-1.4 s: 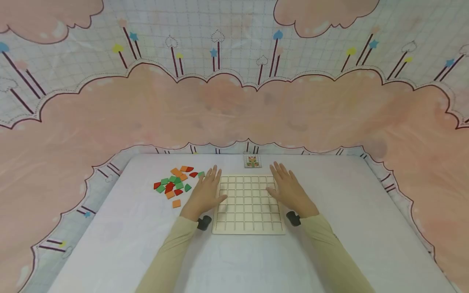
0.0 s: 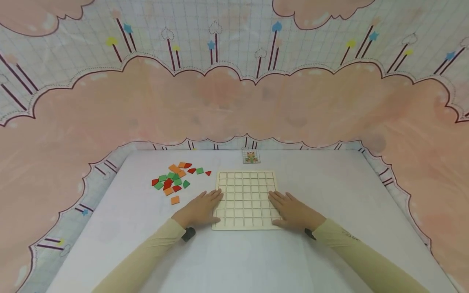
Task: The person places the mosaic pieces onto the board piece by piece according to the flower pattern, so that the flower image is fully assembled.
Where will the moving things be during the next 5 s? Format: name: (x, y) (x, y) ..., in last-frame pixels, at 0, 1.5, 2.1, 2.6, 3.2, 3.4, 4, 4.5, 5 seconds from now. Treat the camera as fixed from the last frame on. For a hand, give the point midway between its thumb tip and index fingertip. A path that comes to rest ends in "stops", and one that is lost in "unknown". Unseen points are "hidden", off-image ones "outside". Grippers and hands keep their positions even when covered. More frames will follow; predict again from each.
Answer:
small red triangle tile: (208, 173) (209, 173) (208, 173) (210, 174) (209, 172) (209, 173) (210, 174) (220, 171) (242, 176)
left hand: (217, 207) (205, 173) (205, 174) (207, 175) (207, 175) (207, 175) (207, 175) (217, 173) (238, 178)

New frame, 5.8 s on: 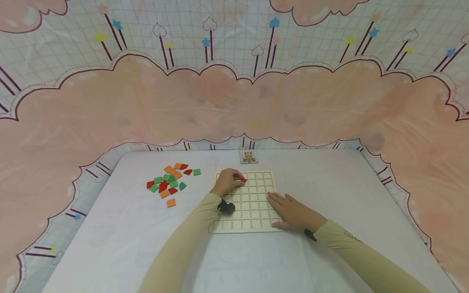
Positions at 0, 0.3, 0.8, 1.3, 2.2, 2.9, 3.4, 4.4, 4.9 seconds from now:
red quarter-round tile: (188, 172) (188, 172) (188, 172) (188, 171) (189, 171) (188, 172) (191, 174) (191, 180) (195, 181)
left hand: (240, 182) (240, 181) (237, 180) (209, 169) (189, 171) (185, 172) (189, 174) (190, 180) (192, 180)

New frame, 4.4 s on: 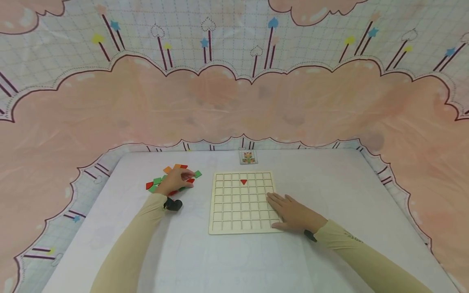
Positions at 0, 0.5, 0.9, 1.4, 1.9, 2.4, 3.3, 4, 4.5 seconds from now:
red quarter-round tile: (191, 181) (194, 182) (194, 182) (198, 180) (222, 179) (235, 180) stops
left hand: (189, 181) (191, 181) (190, 182) (194, 180) (218, 179) (231, 181) (231, 183) (214, 172) (180, 165)

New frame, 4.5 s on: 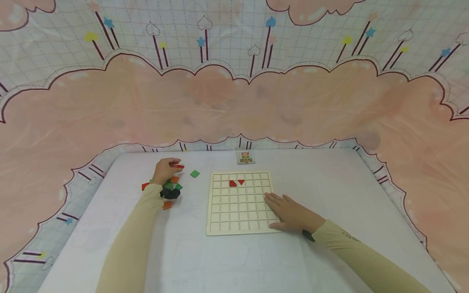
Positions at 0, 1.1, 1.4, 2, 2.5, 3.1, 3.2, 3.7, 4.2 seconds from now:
red quarter-round tile: (180, 167) (181, 172) (184, 174) (188, 177) (192, 183) (196, 183) stops
left hand: (177, 165) (178, 173) (181, 174) (184, 179) (189, 182) (192, 183) stops

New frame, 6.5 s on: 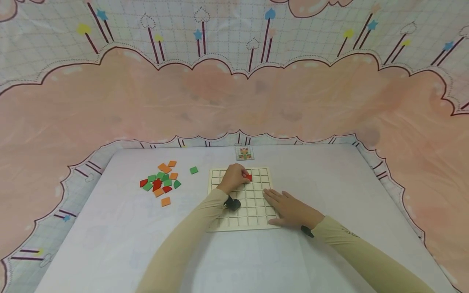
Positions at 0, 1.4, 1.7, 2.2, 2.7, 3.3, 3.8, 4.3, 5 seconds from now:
orange square tile: (174, 176) (174, 176) (174, 176) (174, 176) (173, 177) (174, 175) (174, 176) (180, 173) (226, 181)
left hand: (245, 179) (201, 166) (179, 168) (170, 175) (171, 176) (170, 176) (169, 177) (175, 173) (220, 182)

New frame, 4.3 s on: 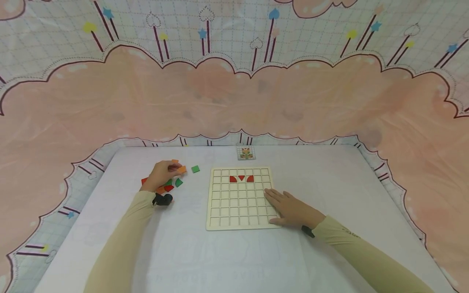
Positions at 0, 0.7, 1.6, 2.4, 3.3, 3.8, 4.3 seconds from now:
orange square tile: (182, 170) (228, 179) (232, 186) stops
left hand: (177, 170) (222, 180) (228, 186) (227, 186) (168, 184) (164, 200) (163, 201)

